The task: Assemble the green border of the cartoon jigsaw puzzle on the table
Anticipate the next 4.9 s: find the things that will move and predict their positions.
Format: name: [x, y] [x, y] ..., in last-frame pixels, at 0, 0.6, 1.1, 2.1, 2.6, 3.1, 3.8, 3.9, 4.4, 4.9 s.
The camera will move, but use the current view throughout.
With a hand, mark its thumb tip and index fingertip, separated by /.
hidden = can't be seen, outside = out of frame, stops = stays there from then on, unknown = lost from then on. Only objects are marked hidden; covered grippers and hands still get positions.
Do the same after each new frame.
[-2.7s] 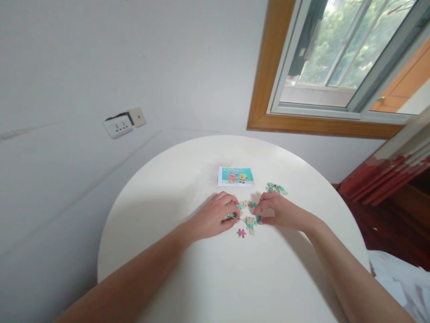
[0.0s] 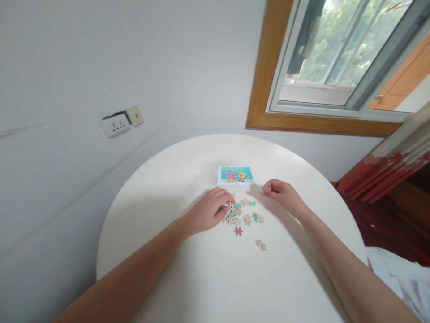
right hand: [262, 191]/[264, 194] [267, 195]/[262, 197] [264, 213]/[257, 215] [265, 206]/[257, 206] [256, 206]/[250, 203] [249, 205]/[245, 199] [268, 186]/[267, 188] [272, 186]/[271, 188] [265, 189]/[265, 187] [245, 206]/[240, 205]

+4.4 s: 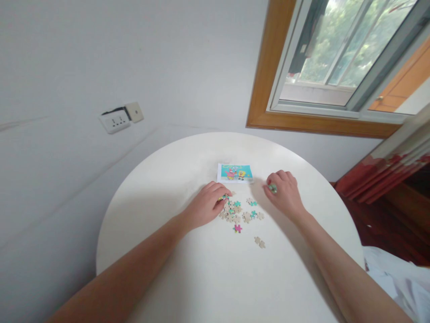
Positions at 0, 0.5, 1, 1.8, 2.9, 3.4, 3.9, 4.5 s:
left hand: [224, 200]/[232, 199] [226, 204]/[234, 203] [229, 209]/[235, 206] [223, 200]/[229, 199] [213, 195]/[220, 191] [211, 195]/[217, 194] [214, 201]/[218, 197] [216, 200]/[218, 195]
right hand: [264, 187]/[265, 186] [245, 204]/[240, 203] [247, 201]/[244, 197] [246, 208]/[244, 208] [240, 206]/[229, 197] [238, 205]/[227, 199] [246, 209]/[230, 202] [247, 212]/[231, 205]

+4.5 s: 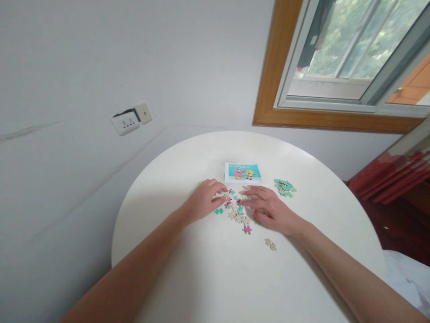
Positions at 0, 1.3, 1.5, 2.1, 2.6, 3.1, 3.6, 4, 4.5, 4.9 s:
yellow and black puzzle piece: hidden hidden hidden hidden hidden hidden hidden hidden [249, 211] [247, 222]
left hand: [224, 199]/[227, 194] [220, 210]/[223, 206] [228, 217]/[231, 210] [228, 213]/[233, 209] [233, 215]/[237, 210] [238, 218]/[237, 213] [232, 210]/[237, 207] [236, 217]/[242, 213] [236, 218]/[242, 215] [232, 208]/[239, 206]
right hand: [257, 212]/[240, 205] [250, 208]/[239, 203] [247, 212]/[236, 205] [248, 212]/[240, 205] [249, 201]/[247, 203] [248, 202]/[248, 203] [251, 216]/[246, 215] [254, 215]/[249, 213] [254, 214]/[249, 215] [253, 214]/[253, 213]

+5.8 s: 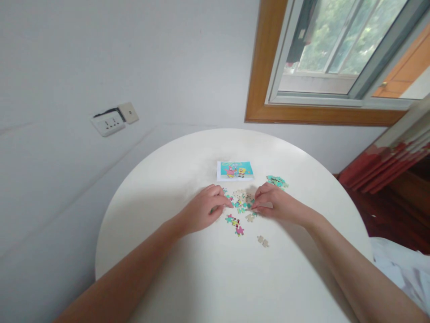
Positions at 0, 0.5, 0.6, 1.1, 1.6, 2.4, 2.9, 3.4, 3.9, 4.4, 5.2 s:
green puzzle piece: [250, 217] [250, 217] [250, 217] [247, 221] [245, 225] stops
left hand: [222, 206]/[233, 208] [224, 206]/[235, 203] [224, 207]/[235, 205] [222, 202]/[232, 198] [225, 203]/[235, 199] [234, 206]/[237, 204] [234, 201]/[236, 202] [229, 195]/[233, 190] [223, 192]/[228, 188] [222, 191]/[229, 188] [219, 190]/[225, 185]
right hand: [257, 210]/[252, 211] [256, 211]/[251, 209] [257, 215]/[251, 214] [252, 222]/[250, 220] [259, 204]/[254, 206] [255, 190]/[252, 191] [256, 200]/[252, 199] [255, 194]/[255, 193] [267, 214]/[263, 214] [265, 205]/[259, 208] [271, 245]/[266, 242]

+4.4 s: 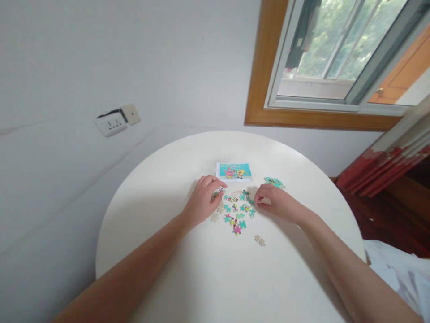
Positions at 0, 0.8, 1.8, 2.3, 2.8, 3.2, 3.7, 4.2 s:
green patterned puzzle piece with tan back: [262, 242] [261, 241] [259, 222] stops
left hand: [221, 191]/[227, 189] [217, 190]/[224, 186] [220, 192]/[225, 189] [220, 192]/[226, 189] [220, 192]/[225, 189] [219, 191]/[225, 188] [212, 186]/[217, 184] [213, 188]/[218, 186]
right hand: [262, 206]/[256, 208] [267, 244]/[262, 241] [264, 225]/[264, 222] [270, 223]/[259, 220] [270, 210]/[262, 210] [267, 207]/[259, 207] [265, 202]/[258, 201] [252, 209]/[249, 209]

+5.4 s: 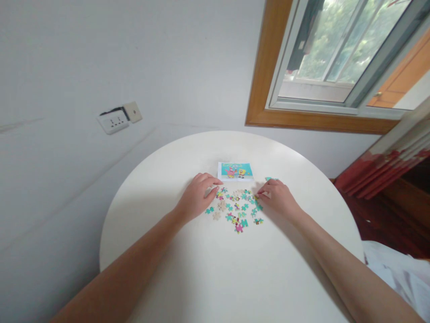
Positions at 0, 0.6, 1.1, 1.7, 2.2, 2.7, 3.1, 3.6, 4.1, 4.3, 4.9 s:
left hand: [217, 187]/[222, 186] [215, 187]/[221, 186] [217, 195]/[223, 194] [221, 210]/[223, 206] [219, 210]/[222, 209] [218, 221]/[225, 217] [222, 217]/[223, 217] [221, 209]/[224, 209] [220, 206]/[223, 202] stops
right hand: [260, 194]/[258, 196] [261, 198]/[258, 197] [261, 198]/[258, 198] [261, 197]/[259, 198] [261, 198]/[258, 198] [260, 197]/[258, 198] [260, 197]/[258, 198] [260, 197]/[258, 198] [260, 198]/[257, 198] [260, 198]/[257, 198] [240, 196]/[237, 194]

